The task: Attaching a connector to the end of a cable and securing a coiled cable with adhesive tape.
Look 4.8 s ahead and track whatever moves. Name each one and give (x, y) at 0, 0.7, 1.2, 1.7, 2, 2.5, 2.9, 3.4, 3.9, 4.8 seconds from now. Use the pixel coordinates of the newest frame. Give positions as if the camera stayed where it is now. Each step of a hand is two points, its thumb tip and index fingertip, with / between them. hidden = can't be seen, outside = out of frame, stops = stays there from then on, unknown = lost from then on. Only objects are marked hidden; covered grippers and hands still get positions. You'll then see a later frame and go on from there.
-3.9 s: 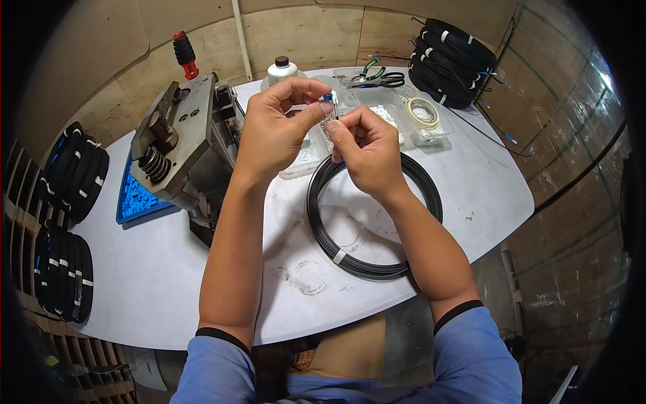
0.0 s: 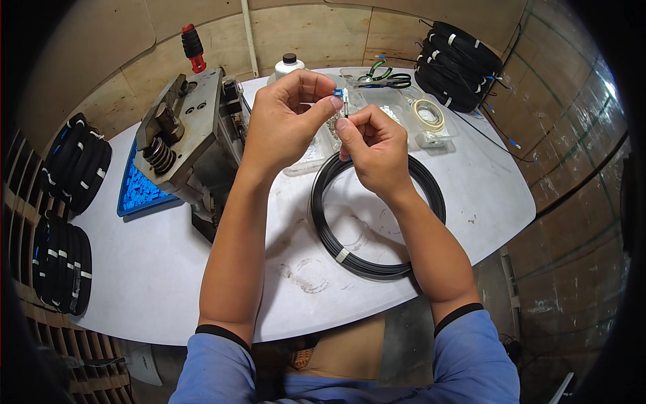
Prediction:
left hand: (338, 101)/(333, 90) (326, 86)/(331, 82) (332, 98)/(335, 87) (334, 97)/(338, 91) (340, 102)/(341, 93) (345, 105)/(343, 95) unknown

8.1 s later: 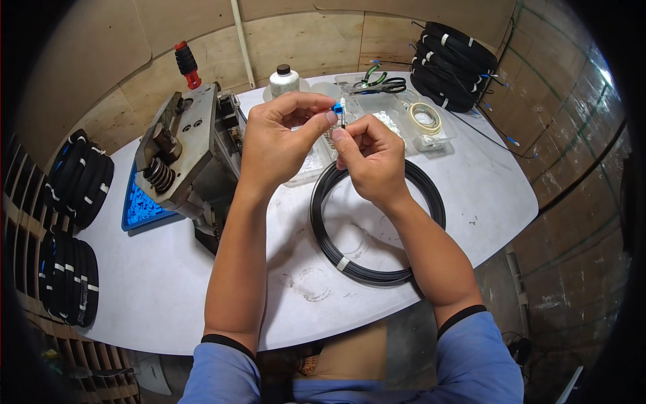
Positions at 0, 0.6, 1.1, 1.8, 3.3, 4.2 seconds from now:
blue connector housing: (337, 108) (328, 102) (322, 100) (327, 109) (316, 103) (324, 110)
left hand: (331, 116)/(331, 105) (325, 107)/(326, 97) (311, 98)/(317, 87) (318, 107)/(324, 94) (309, 107)/(312, 88) (317, 117)/(320, 99)

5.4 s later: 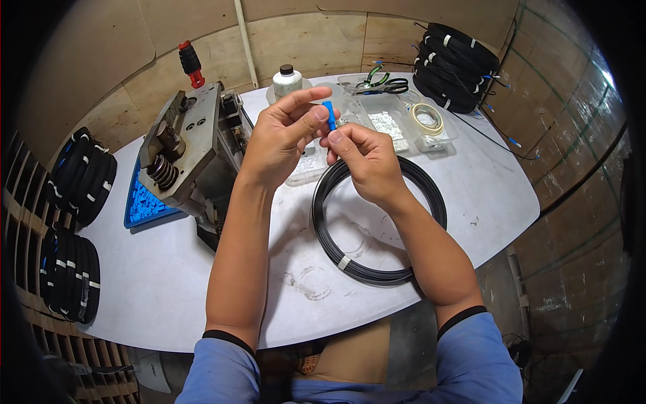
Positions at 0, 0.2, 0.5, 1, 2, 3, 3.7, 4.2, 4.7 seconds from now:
blue connector housing: (329, 111) (326, 112) (327, 114) (336, 115) (333, 101) (326, 97) stops
left hand: (320, 111)/(329, 98) (316, 110)/(328, 103) (316, 110)/(329, 110) (329, 112)/(342, 114) (320, 110)/(335, 105) stops
right hand: (331, 135)/(321, 148) (329, 138)/(320, 149) (330, 136)/(323, 151) (338, 131)/(329, 145) (327, 139)/(319, 148) (334, 136)/(335, 136) (334, 137)/(335, 139) unknown

